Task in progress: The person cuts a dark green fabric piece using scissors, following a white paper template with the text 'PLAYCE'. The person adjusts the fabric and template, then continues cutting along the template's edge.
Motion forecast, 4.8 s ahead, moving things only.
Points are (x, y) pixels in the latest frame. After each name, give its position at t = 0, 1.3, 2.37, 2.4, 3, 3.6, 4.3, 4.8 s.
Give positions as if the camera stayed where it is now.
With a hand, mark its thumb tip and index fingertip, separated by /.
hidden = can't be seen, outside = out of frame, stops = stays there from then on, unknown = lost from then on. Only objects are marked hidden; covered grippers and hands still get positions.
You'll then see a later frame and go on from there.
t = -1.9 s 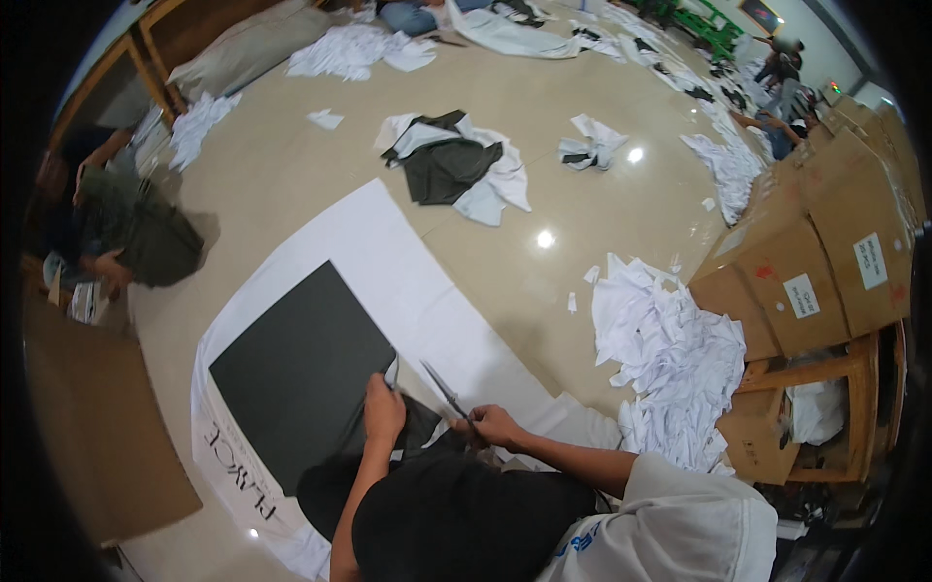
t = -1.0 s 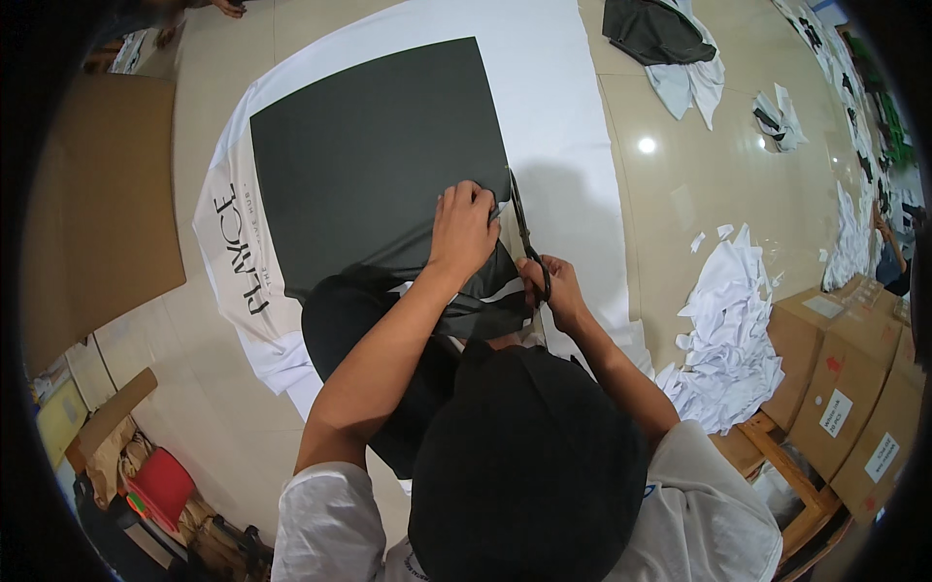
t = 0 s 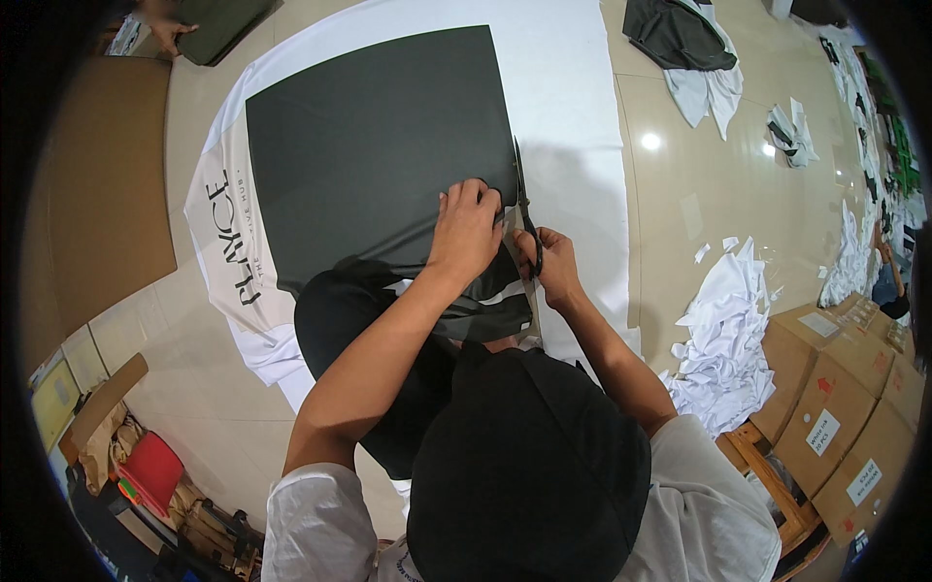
black-handled scissors: (526, 214) (528, 216) (527, 214) (527, 210) (527, 195) (525, 197) (523, 178) (522, 176)
right hand: (515, 232)/(521, 247) (518, 238)/(524, 252) (516, 235)/(522, 249) (517, 233)/(522, 247) (514, 216)/(521, 230) (513, 219)/(522, 231) (512, 197)/(520, 215) (511, 199)/(519, 214)

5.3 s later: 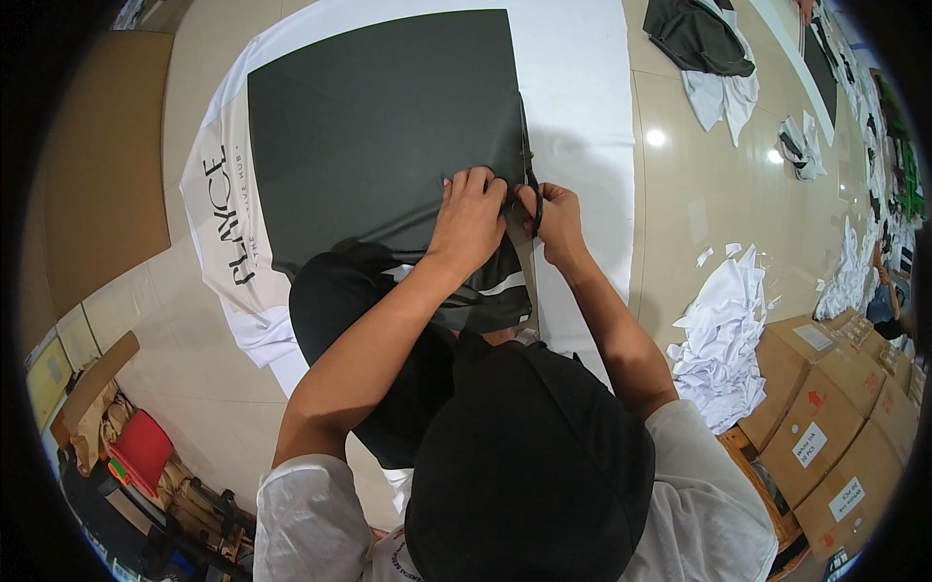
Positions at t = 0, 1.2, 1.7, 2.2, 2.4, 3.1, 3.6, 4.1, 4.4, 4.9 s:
black-handled scissors: (530, 167) (527, 149) (526, 147) (526, 129) (526, 129) (526, 122) (524, 112) (524, 115) (525, 104) (523, 95)
right hand: (516, 188)/(523, 203) (515, 167)/(523, 184) (514, 164)/(523, 184) (511, 145)/(522, 162) (511, 146)/(521, 161) (510, 136)/(519, 154) (512, 127)/(517, 146) (511, 133)/(518, 151) (509, 119)/(518, 136) (510, 112)/(518, 130)

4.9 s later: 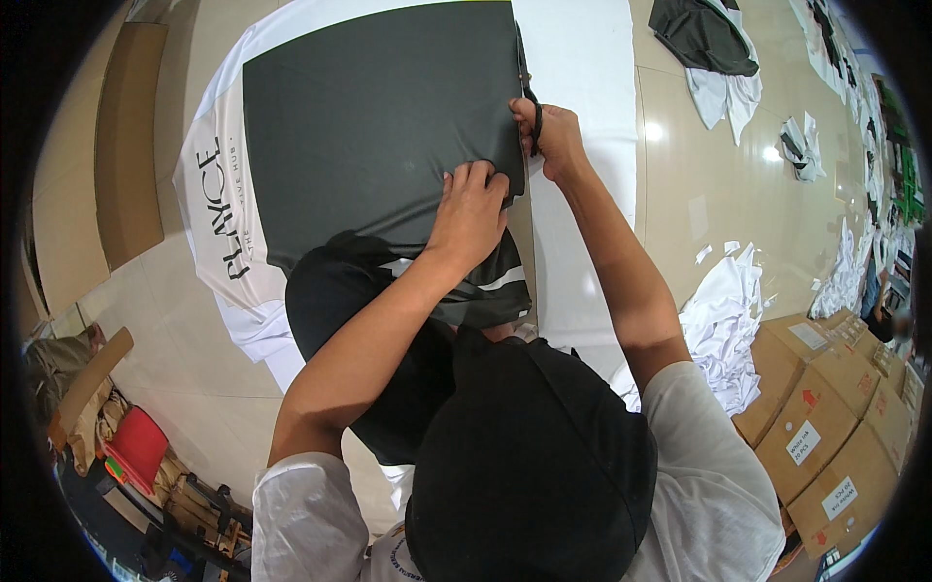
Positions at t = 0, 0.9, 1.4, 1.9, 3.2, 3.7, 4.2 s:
black-handled scissors: (527, 87) (527, 74) (527, 74) (526, 57) (525, 46) (524, 42) (526, 32)
right hand: (513, 104)/(520, 123) (511, 83)/(520, 102) (510, 89)/(518, 104) (508, 71)/(518, 89) (508, 57)/(517, 76) (505, 53)/(514, 70) (504, 21)/(516, 40)

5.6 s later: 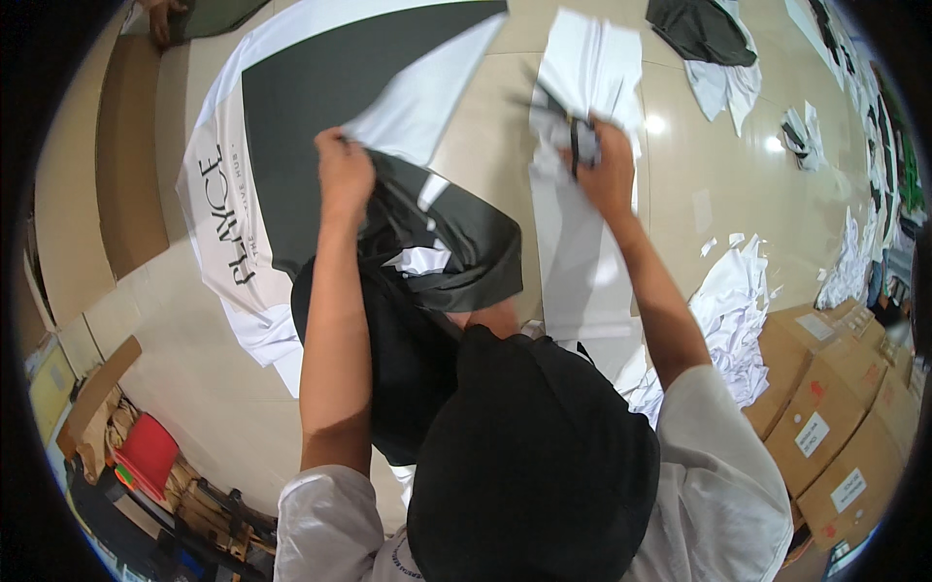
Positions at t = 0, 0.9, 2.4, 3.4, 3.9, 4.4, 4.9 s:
black-handled scissors: (565, 119) (820, 437) (672, 291) hidden hidden (664, 369) (664, 369)
dark green and white PLAYCE printed fabric: (328, 124) (315, 114) (316, 163) (329, 216) (491, 202) (624, 351) (521, 509)
white fabric offcut strip: (582, 218) (754, 390) hidden hidden hidden hidden hidden
left hand: (351, 141)/(342, 133) (364, 108)/(359, 108) (477, 170)/(467, 140) (596, 251)/(614, 206) (360, 228)/(345, 185) (202, 252)/(192, 229) (118, 372)/(105, 353)
right hand: (561, 153)/(591, 120) (808, 412)/(805, 412) (645, 287)/(660, 295) (579, 199)/(599, 147) (728, 198)/(734, 144) unknown

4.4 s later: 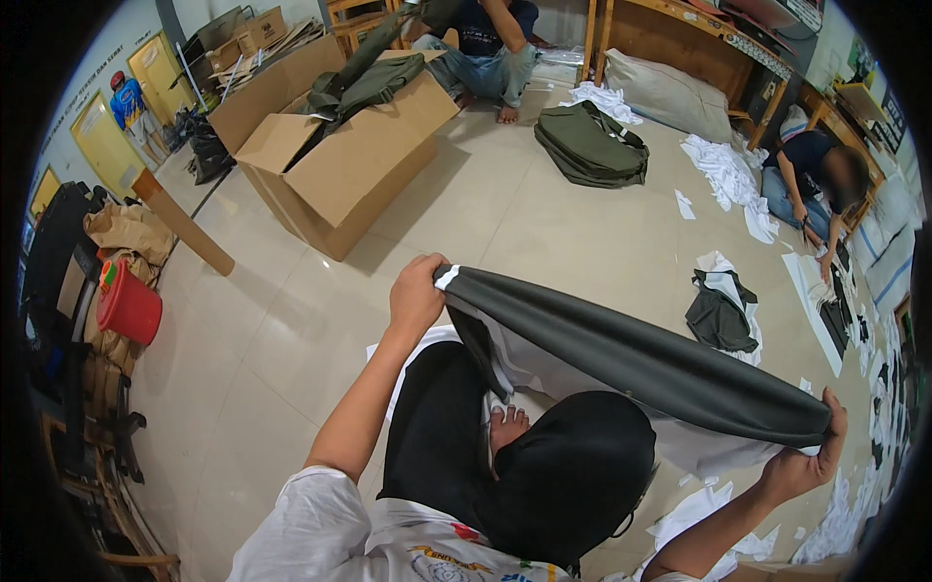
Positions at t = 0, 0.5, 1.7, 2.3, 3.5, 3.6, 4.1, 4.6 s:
dark green and white PLAYCE printed fabric: (619, 356) (594, 330) (558, 313) (542, 305) (545, 317) (547, 318) (545, 305) (539, 317)
left hand: (436, 277)/(445, 264) (347, 245)/(359, 232) (293, 278)/(305, 266) (341, 301)/(342, 296) (386, 358)/(391, 344) (385, 354)/(392, 341) (386, 308)/(389, 307) (351, 309)/(356, 308)
right hand: (812, 414)/(830, 393) (825, 427)/(840, 387) (715, 449)/(725, 416) (606, 425)/(614, 415) (643, 432)/(660, 423) (644, 430)/(660, 420) (654, 431)/(657, 416) (671, 445)/(675, 434)

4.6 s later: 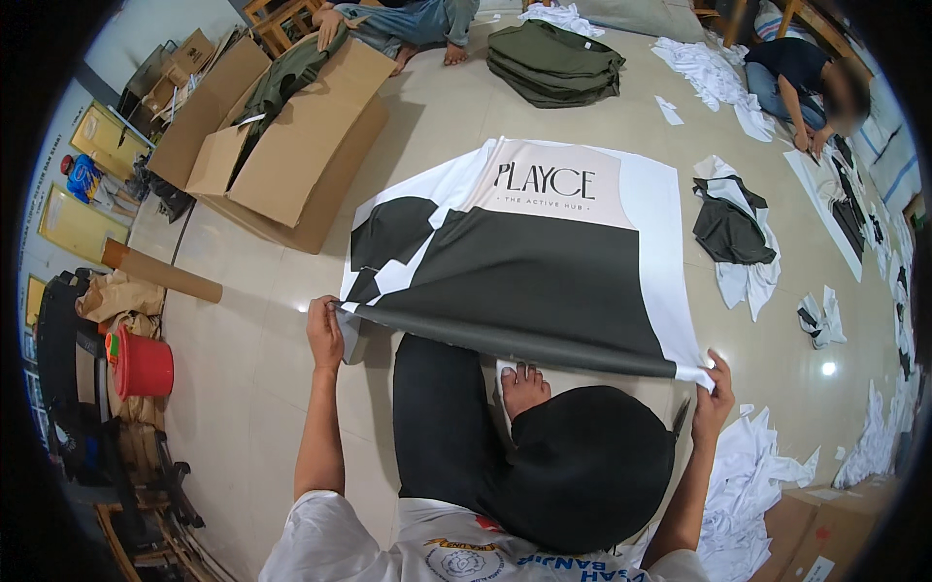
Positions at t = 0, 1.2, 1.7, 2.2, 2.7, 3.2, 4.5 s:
dark green and white PLAYCE printed fabric: (527, 265) (511, 274) (525, 283) (537, 286) (542, 283) stops
left hand: (331, 302)/(336, 300) (397, 258)/(390, 258) (390, 263)/(385, 262) (381, 260)/(375, 263) (384, 257)/(378, 259) (385, 258)/(376, 260) (409, 351)/(405, 334)
right hand: (700, 381)/(702, 369) (668, 307)/(669, 302) (676, 313)/(678, 304) (673, 301)/(678, 307) (675, 296)/(682, 302) (675, 296)/(682, 300) (669, 348)/(680, 345)

